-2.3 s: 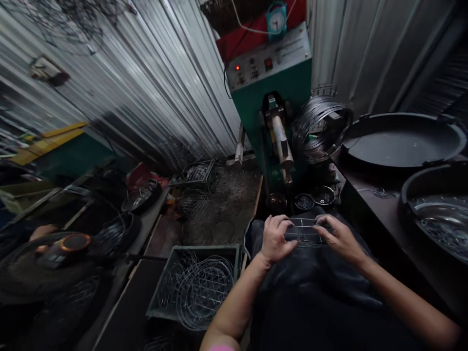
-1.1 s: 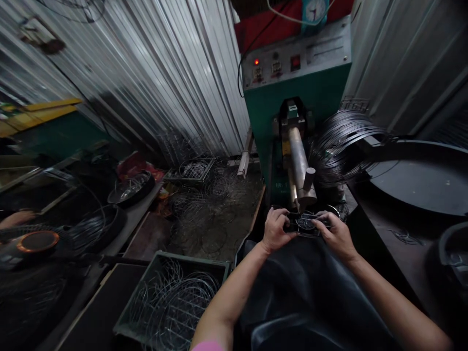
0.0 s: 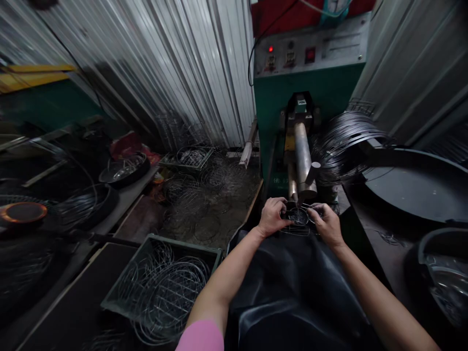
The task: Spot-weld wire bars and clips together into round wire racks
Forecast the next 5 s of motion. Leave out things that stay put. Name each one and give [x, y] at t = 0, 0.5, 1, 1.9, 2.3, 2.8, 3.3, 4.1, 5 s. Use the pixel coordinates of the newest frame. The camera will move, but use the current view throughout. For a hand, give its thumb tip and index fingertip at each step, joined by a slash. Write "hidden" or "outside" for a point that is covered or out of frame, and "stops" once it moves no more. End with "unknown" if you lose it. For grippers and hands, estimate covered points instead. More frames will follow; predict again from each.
round wire rack: [299, 218] [302, 219] [306, 221] [302, 221] [317, 230] [301, 224] [300, 220] [298, 220] [305, 221]
left hand: [294, 222]/[284, 214] [294, 224]/[284, 215] [292, 224]/[283, 215] [315, 245]/[316, 232] [323, 241]/[316, 234] [298, 228]/[300, 226] [295, 219]/[298, 218] [279, 212]/[279, 211] [319, 238]/[319, 236]
right hand: [309, 208]/[311, 211] [314, 212]/[314, 213] [325, 217]/[322, 216] [330, 223]/[325, 225] [335, 231]/[331, 233] [327, 240]/[324, 237] [322, 226]/[321, 230] [317, 219]/[314, 221] [336, 245]/[331, 242]

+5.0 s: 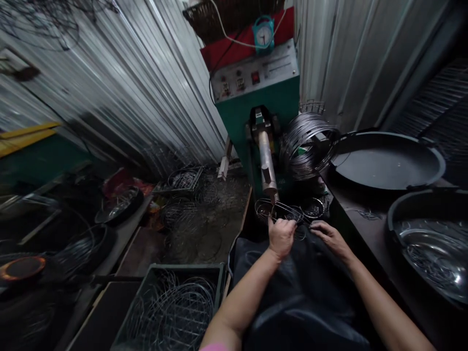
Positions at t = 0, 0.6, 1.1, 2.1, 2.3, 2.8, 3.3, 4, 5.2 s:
round wire rack: [284, 214] [280, 218] [280, 217] [283, 216] [284, 218] [282, 222] [280, 218] [294, 221] [283, 226]
left hand: [297, 227]/[298, 225] [275, 212]/[275, 212] [266, 213]/[268, 215] [298, 226]/[296, 226] [296, 229]/[296, 227] [277, 220]/[280, 219] [274, 214]/[276, 214] [271, 214]/[272, 213] [257, 221]/[257, 221]
right hand: [311, 230]/[310, 229] [291, 212]/[290, 212] [296, 215]/[294, 215] [308, 224]/[307, 222] [306, 231]/[307, 231] [301, 222]/[298, 221] [295, 216]/[294, 215] [314, 219]/[311, 218] [291, 219]/[287, 219]

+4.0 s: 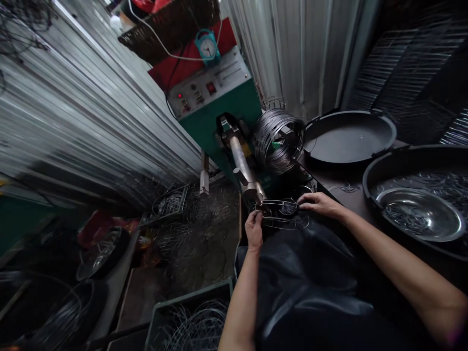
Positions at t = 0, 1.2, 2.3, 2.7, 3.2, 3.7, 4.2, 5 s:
round wire rack: [283, 214] [275, 221] [269, 213] [268, 212] [272, 214] [266, 214] stops
left hand: [260, 213]/[261, 212] [249, 224]/[250, 224] [246, 214]/[248, 213] [291, 219]/[288, 212] [278, 217]/[280, 215] [267, 216]/[271, 214] [263, 212]/[265, 210] [251, 219]/[254, 218]
right hand: [299, 206]/[297, 206] [279, 212]/[276, 213] [279, 204]/[279, 203] [290, 204]/[288, 201] [282, 208]/[279, 210] [271, 207]/[267, 210] [271, 203]/[268, 204] [273, 206]/[270, 204]

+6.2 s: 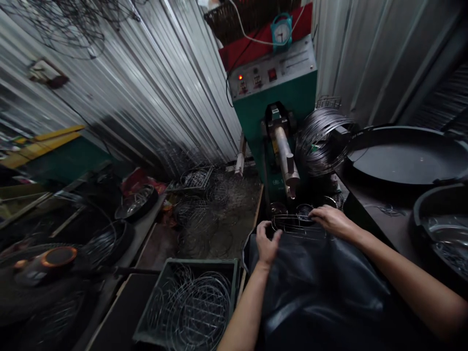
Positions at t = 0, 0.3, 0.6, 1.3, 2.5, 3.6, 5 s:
round wire rack: [296, 225] [303, 235] [306, 237] [306, 236] [304, 209] [304, 211] [298, 215]
left hand: [282, 231]/[276, 222] [299, 243]/[294, 226] [300, 243]/[298, 227] [305, 244]/[304, 228] [292, 214]/[290, 199] [291, 213]/[290, 198] unknown
right hand: [312, 216]/[308, 219] [312, 222]/[306, 225] [315, 229]/[308, 223] [312, 228]/[309, 230] [311, 196]/[307, 197] [312, 199]/[309, 201] unknown

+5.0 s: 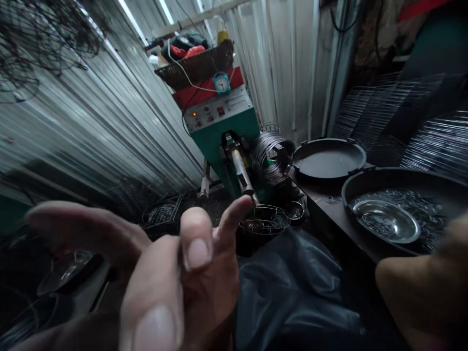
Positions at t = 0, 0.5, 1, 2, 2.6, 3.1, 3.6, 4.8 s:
round wire rack: [265, 220] [265, 220] [265, 220] [265, 220] [253, 234] [260, 238] [278, 263] hidden

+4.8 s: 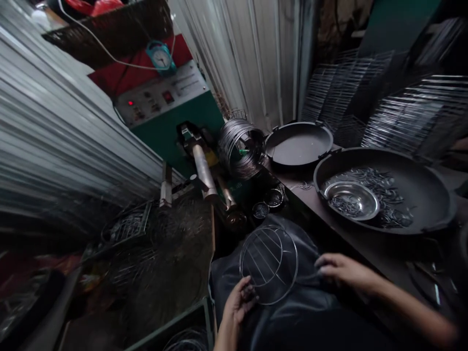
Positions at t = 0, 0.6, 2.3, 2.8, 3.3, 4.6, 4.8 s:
round wire rack: hidden [256, 270] hidden [243, 270] [243, 266] [242, 262] [239, 264]
shallow steel bowl of wire clips: [352, 201] [351, 200] [345, 194] stops
right hand: [319, 262]/[316, 259] [346, 200]/[346, 197] [364, 203]/[364, 203] [334, 198]/[339, 193] [333, 197]/[337, 193] unknown

